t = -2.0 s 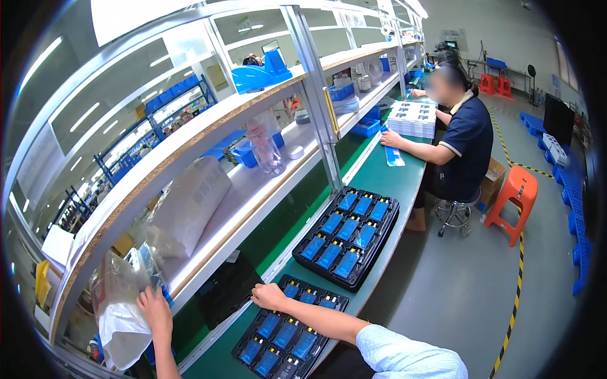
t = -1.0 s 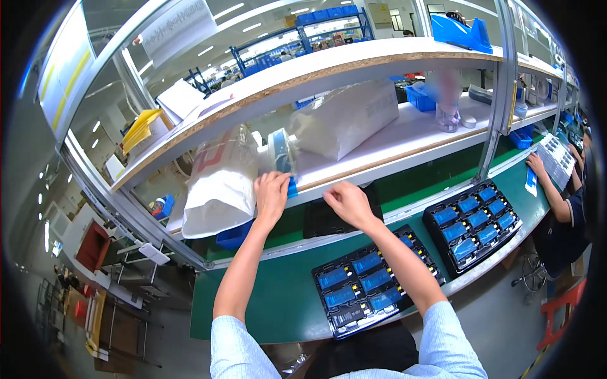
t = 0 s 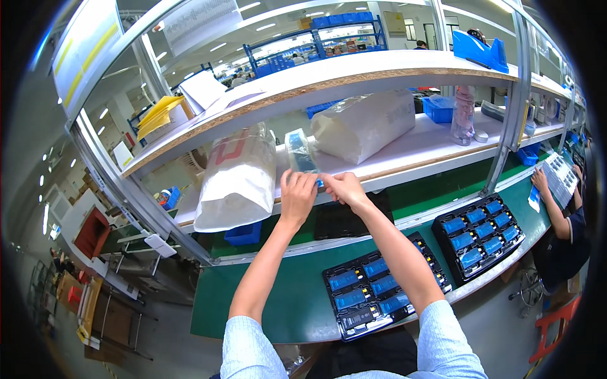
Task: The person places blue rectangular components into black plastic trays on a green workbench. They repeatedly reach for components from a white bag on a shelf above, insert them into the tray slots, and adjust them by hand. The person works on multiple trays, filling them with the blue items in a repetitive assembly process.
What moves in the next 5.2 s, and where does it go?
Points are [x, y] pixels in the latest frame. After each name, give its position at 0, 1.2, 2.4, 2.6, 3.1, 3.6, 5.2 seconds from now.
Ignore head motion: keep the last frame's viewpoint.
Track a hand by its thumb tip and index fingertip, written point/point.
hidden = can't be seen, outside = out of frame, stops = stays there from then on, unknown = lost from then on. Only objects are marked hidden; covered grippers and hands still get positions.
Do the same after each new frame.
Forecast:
blue protective film: hidden [332, 206] [313, 190] [310, 189] [309, 189] [366, 231] [436, 262]
clear backing strip: [305, 171] [318, 185] [309, 180] [308, 180] [309, 184] [311, 186] [307, 179]
left hand: [316, 187]/[315, 176] [311, 197]/[330, 180] [315, 180]/[332, 169] [316, 181]/[324, 168] [315, 181]/[319, 168] [329, 174]/[322, 174] [311, 199]/[301, 177]
right hand: [323, 179]/[328, 190] [345, 207]/[345, 214] [320, 185]/[319, 189] [316, 187]/[315, 189] [316, 191]/[314, 193] [377, 239]/[374, 240] [441, 272]/[439, 273]

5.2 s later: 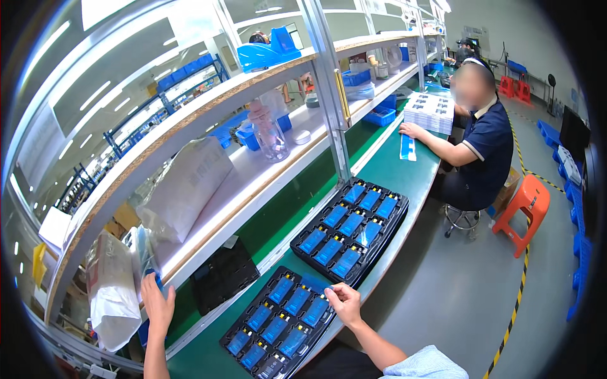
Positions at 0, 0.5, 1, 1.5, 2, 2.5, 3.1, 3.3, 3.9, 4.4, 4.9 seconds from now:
blue protective film: [315, 284] [313, 289] [310, 293] [314, 290] [319, 287] [320, 287] [311, 315] [282, 358] [279, 369] stops
left hand: [170, 289]/[151, 274] [158, 294]/[155, 276] [161, 292]/[149, 278] [167, 285]/[150, 270] [168, 284]/[151, 277] [165, 281]/[149, 275] [256, 378]/[245, 369] outside stops
right hand: [326, 290]/[327, 291] [325, 293]/[325, 291] [323, 296]/[323, 295] [327, 295]/[329, 297] [331, 293]/[333, 294] [331, 292]/[332, 293] [314, 307]/[316, 306] [289, 350]/[293, 351] [284, 360]/[291, 359] stops

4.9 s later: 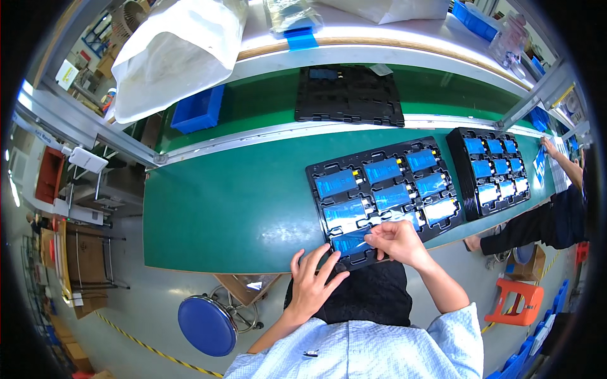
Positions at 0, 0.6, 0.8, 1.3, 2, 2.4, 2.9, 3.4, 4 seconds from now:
black plastic tray of blue-covered batteries: [389, 198] [389, 198] [389, 198] [386, 195] [468, 159] [495, 165] [494, 167] [499, 167] [499, 167]
blue protective film: [350, 243] [352, 242] [352, 242] [344, 233] [425, 185] [474, 188] [475, 194] [489, 193] [489, 193]
left hand: [345, 275]/[335, 255] [344, 276]/[338, 259] [341, 271]/[326, 248] [324, 247]/[313, 231] [417, 211]/[397, 161] [470, 201]/[458, 164] [471, 191]/[466, 171] [287, 55]/[287, 46] [288, 44]/[290, 34]
right hand: [368, 238]/[371, 241] [369, 238]/[383, 227] [432, 199]/[442, 195] [442, 180]/[448, 191] [501, 161]/[497, 173] [523, 167]/[521, 174] [517, 164]/[516, 172] stops

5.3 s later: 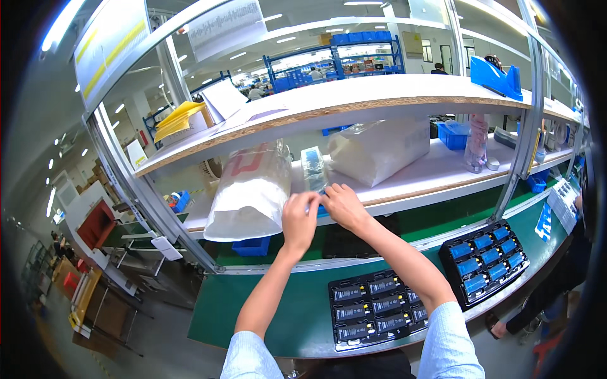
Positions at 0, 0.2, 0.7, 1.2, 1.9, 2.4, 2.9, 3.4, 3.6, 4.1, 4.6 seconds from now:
clear backing strip: [319, 194] [323, 225] [361, 312] [371, 343] [349, 359] [349, 369] [325, 336] [323, 334] [306, 332] stops
blue protective film: hidden [324, 237] [372, 336] [381, 359] [362, 356] [356, 367] [407, 302] [347, 297] stops
blue protective film: hidden [320, 208] [361, 312] hidden hidden hidden hidden hidden hidden hidden hidden
blue protective film: hidden hidden [350, 289] [357, 312] hidden hidden [278, 329] [290, 325] stops
left hand: [316, 202]/[315, 199] [333, 277]/[336, 274] [367, 363]/[372, 356] [370, 345]/[378, 335] [359, 352]/[365, 348] [359, 364]/[358, 360] [324, 324]/[322, 322] [335, 324]/[335, 313] [331, 322]/[331, 310] stops
right hand: [328, 204]/[329, 204] [332, 200]/[332, 200] [375, 321]/[377, 327] [382, 346]/[380, 350] [371, 364]/[378, 360] [366, 371]/[364, 364] [418, 302]/[417, 307] [357, 293]/[360, 298] [358, 297]/[360, 300] stops

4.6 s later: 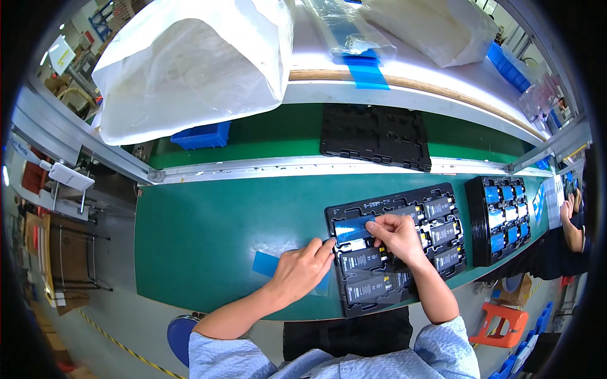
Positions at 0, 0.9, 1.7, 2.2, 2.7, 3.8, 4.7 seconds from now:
clear backing strip: [296, 275] [296, 271] [361, 334] [345, 311] [310, 303] [337, 291] [334, 320]
blue protective film: hidden hidden [353, 318] [351, 311] [401, 263] [357, 257] [359, 258]
left hand: [331, 258]/[332, 242] [323, 257]/[336, 241] [353, 311]/[368, 297] [352, 308]/[359, 288] [314, 296]/[308, 291] [333, 277]/[334, 266] [340, 299]/[349, 286]
right hand: [368, 227]/[369, 229] [368, 225]/[379, 218] [362, 326]/[364, 309] [361, 317]/[363, 309] [418, 258]/[414, 260] [374, 255]/[374, 259] [369, 279]/[376, 270]

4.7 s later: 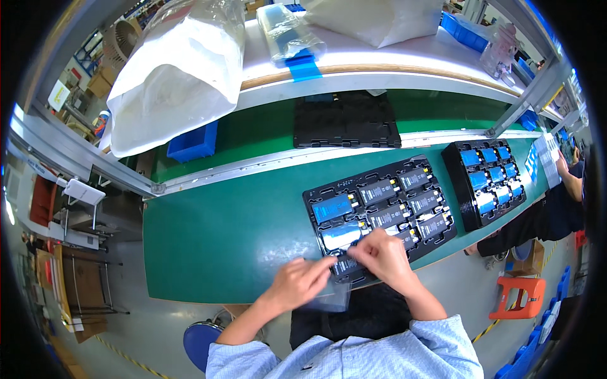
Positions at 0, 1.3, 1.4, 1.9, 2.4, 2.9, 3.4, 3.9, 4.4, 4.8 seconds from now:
clear backing strip: [325, 296] [359, 312] [358, 313] [338, 346] [282, 320] [313, 324] [313, 324] [310, 326] [305, 332] [263, 306]
blue protective film: hidden [366, 313] [365, 314] [364, 322] [389, 253] [350, 263] stops
left hand: [329, 275]/[335, 261] [363, 312]/[360, 308] [363, 316]/[357, 313] [358, 319]/[368, 298] [270, 294]/[272, 295] [328, 284]/[328, 273] [329, 283]/[329, 274] [328, 287]/[336, 272] [308, 309]/[312, 292] [264, 314]/[260, 309]
right hand: [356, 255]/[361, 246] [374, 312]/[369, 305] [373, 315]/[367, 309] [377, 310]/[372, 306] [408, 250]/[405, 253] [368, 257]/[367, 257] [367, 257]/[367, 256] [365, 258]/[366, 256] [410, 228]/[418, 237] [446, 229]/[448, 240]

